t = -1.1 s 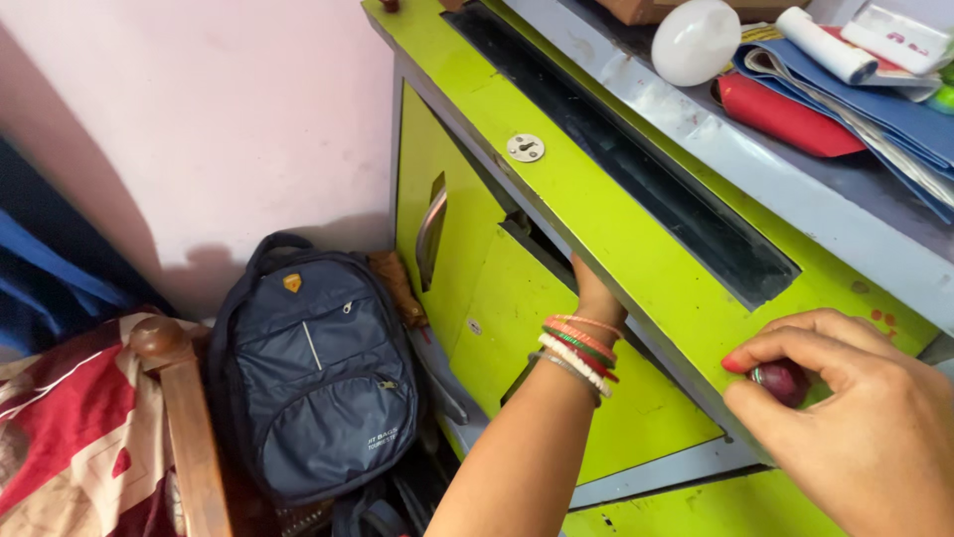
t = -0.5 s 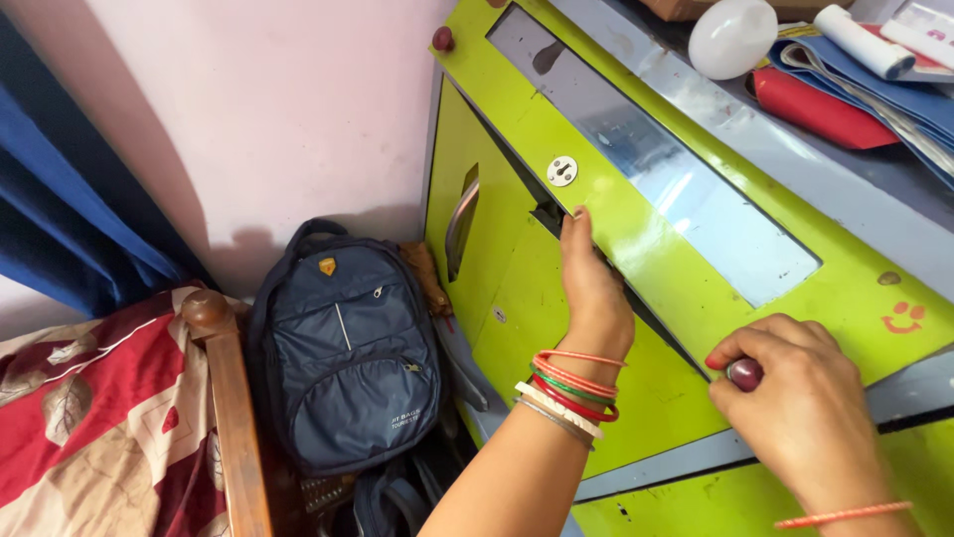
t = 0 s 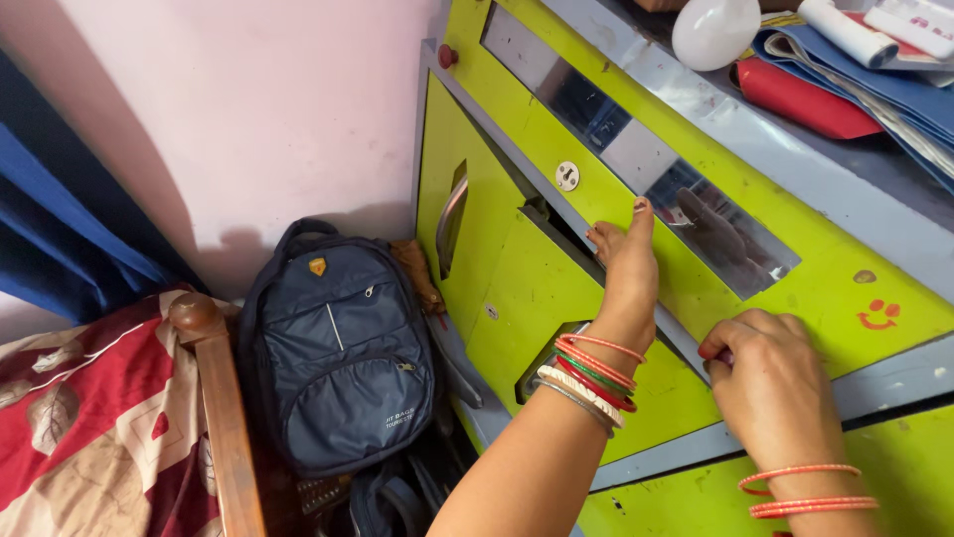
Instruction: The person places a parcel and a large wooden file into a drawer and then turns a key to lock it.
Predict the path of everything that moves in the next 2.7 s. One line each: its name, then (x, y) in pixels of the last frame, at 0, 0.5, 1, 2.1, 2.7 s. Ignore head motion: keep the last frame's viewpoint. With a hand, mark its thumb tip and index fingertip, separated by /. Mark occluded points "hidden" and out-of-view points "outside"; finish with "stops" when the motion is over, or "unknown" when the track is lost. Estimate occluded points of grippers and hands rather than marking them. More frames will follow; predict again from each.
lime-green drawer front with mirror strip, keyhole and knobs: (626, 155) (614, 136) (614, 136) (614, 136) hidden
left hand: (639, 203)/(597, 226) (641, 202)/(602, 199) (580, 180)/(562, 156) outside/(62, 291) outside
right hand: (717, 359)/(710, 354) (705, 310)/(718, 295) (622, 239)/(649, 188) outside outside

